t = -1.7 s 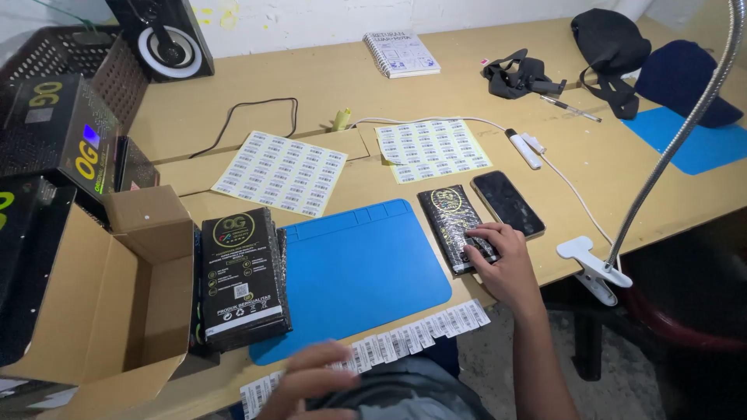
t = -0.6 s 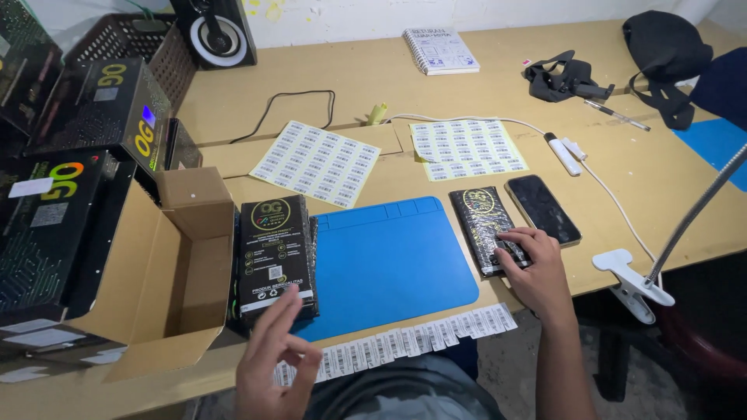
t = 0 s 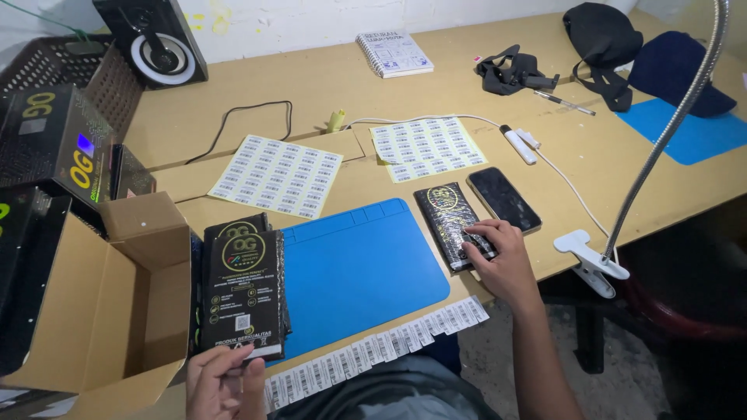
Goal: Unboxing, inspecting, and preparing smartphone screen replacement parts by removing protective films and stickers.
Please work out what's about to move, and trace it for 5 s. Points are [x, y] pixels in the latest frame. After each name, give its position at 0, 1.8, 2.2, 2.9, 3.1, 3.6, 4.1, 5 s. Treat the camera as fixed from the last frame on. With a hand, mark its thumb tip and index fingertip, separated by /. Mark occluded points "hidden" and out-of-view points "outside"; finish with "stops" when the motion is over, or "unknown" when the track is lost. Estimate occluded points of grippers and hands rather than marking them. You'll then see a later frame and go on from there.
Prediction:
black OG bubble-wrap pouch: [244, 294] [379, 359] [392, 331] [391, 280] [381, 275] [337, 276] [372, 271] [372, 271]
phone replacement screen with orange flex cable: hidden hidden [472, 301] [518, 258] [511, 260] [490, 280] [438, 337] [339, 287]
left hand: [259, 358]/[252, 350] [374, 391]/[357, 322] [381, 369]/[363, 304] [368, 334]/[392, 309] [378, 323]/[378, 314] [385, 327]/[382, 320] [411, 370]/[441, 340] [358, 360]/[340, 293]

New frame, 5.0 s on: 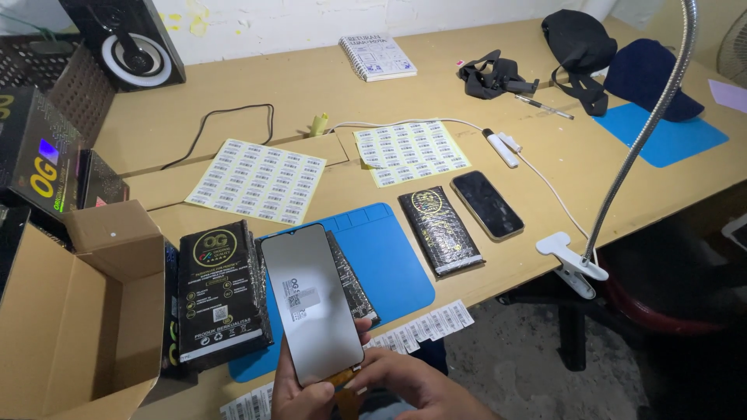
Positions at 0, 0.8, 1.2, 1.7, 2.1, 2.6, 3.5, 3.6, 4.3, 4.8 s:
phone replacement screen with orange flex cable: [312, 303] [315, 302] [314, 303] [304, 303] [304, 302] [316, 304] [330, 303] stops
left hand: [332, 381]/[315, 308] [333, 373]/[317, 298] [333, 381]/[317, 302] [329, 383]/[305, 300] [311, 356]/[304, 297] [328, 362]/[315, 302] [342, 367]/[332, 304] [346, 381]/[332, 305] [349, 364]/[335, 307] [348, 363]/[334, 310]
right hand: [393, 400]/[352, 381] [378, 405]/[342, 373] [372, 412]/[343, 372] outside/[338, 403] outside outside outside/[375, 417] outside/[373, 417] outside/[366, 416] [367, 413]/[355, 399]

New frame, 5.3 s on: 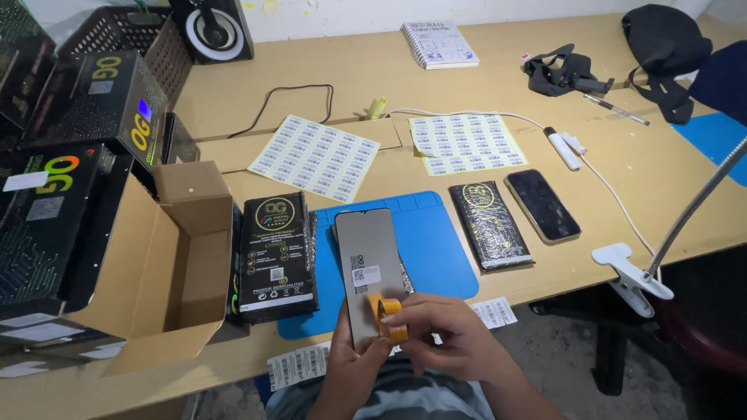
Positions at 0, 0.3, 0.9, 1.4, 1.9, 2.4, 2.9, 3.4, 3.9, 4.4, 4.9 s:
phone replacement screen with orange flex cable: [372, 278] [374, 278] [374, 278] [370, 278] [371, 278] [359, 277] [358, 280] [360, 280] [374, 280] [360, 283] [355, 283]
left hand: [390, 335]/[366, 283] [388, 339]/[365, 285] [386, 339]/[362, 285] [386, 340]/[363, 282] [385, 341]/[373, 286] [378, 340]/[364, 285] [382, 341]/[362, 286] [378, 336]/[349, 292] [393, 331]/[374, 289] [384, 336]/[350, 297] [378, 337]/[348, 294]
right hand: [401, 342]/[387, 322] [399, 340]/[388, 324] [426, 347]/[416, 305] [423, 361]/[407, 336] [422, 363]/[407, 352] [401, 365]/[385, 345] [404, 358]/[388, 336] [393, 359]/[415, 291] [385, 347]/[412, 275] [430, 325]/[455, 266] [629, 270]/[729, 243]

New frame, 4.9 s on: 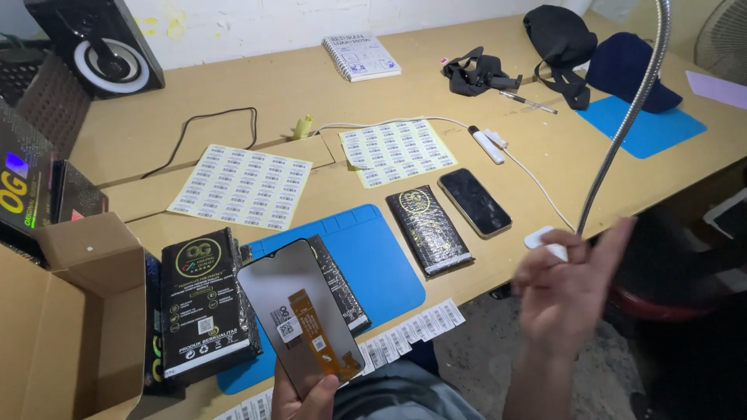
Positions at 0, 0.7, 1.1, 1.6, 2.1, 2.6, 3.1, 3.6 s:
left hand: [330, 370]/[296, 328] [323, 365]/[293, 319] [325, 366]/[298, 320] [326, 367]/[298, 321] [327, 366]/[299, 318] [346, 364]/[318, 321] [331, 366]/[309, 319] [330, 371]/[308, 318]
right hand: [550, 261]/[628, 220] [338, 379]/[339, 309] [345, 373]/[340, 311] [348, 371]/[341, 311] [352, 366]/[341, 311] [335, 384]/[347, 306] [354, 369]/[349, 314] [358, 369]/[352, 319]

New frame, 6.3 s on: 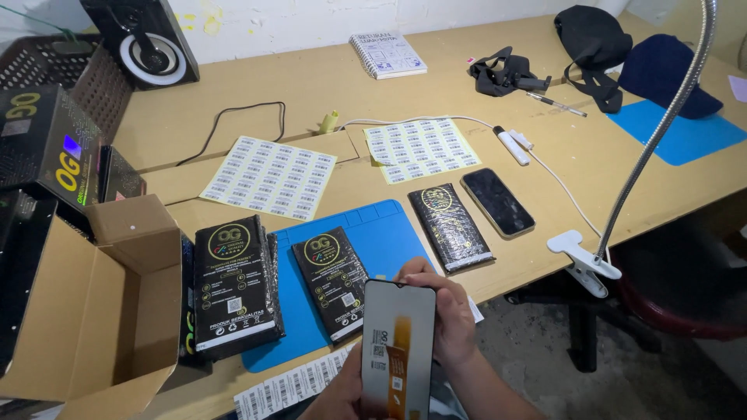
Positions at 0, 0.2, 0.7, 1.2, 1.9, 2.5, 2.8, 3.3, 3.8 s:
phone replacement screen with orange flex cable: [397, 352] [380, 332] [372, 328] [384, 325] [354, 386] [354, 367] [397, 316] [395, 313] [375, 296]
left hand: [403, 409]/[385, 329] [391, 388]/[351, 312] [401, 399]/[352, 311] [408, 418]/[419, 396] [351, 399]/[351, 393] [346, 388]/[344, 376] [340, 392]/[371, 373] [357, 378]/[353, 363] [341, 356]/[338, 353]
right hand: [441, 288]/[405, 280] [430, 293]/[408, 256] [376, 315]/[385, 260] [384, 318]/[372, 268] [364, 387]/[328, 333] [362, 373]/[349, 300] [405, 316]/[406, 277] [427, 301]/[405, 249] [438, 257]/[432, 249]

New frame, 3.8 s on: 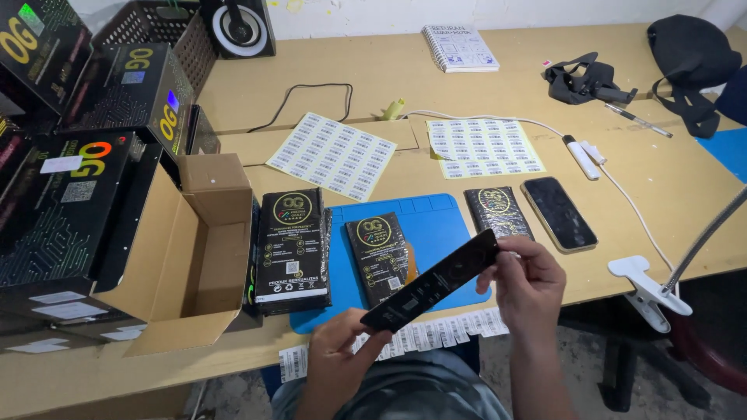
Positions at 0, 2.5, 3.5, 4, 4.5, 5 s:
phone replacement screen with orange flex cable: [430, 281] [371, 258] [431, 285] [431, 288] [432, 293] [423, 269]
clear protective film with OG logo: [430, 281] [368, 372] [458, 311] [431, 288] [432, 293] [423, 269]
left hand: [389, 332]/[386, 328] [393, 323]/[390, 322] [392, 336]/[404, 308] [395, 339]/[402, 310] [395, 345]/[404, 315] [404, 337]/[406, 318]
right hand: [500, 254]/[496, 245] outside [527, 307]/[532, 306] [474, 344]/[456, 316] [484, 333]/[468, 275] [450, 347]/[434, 310]

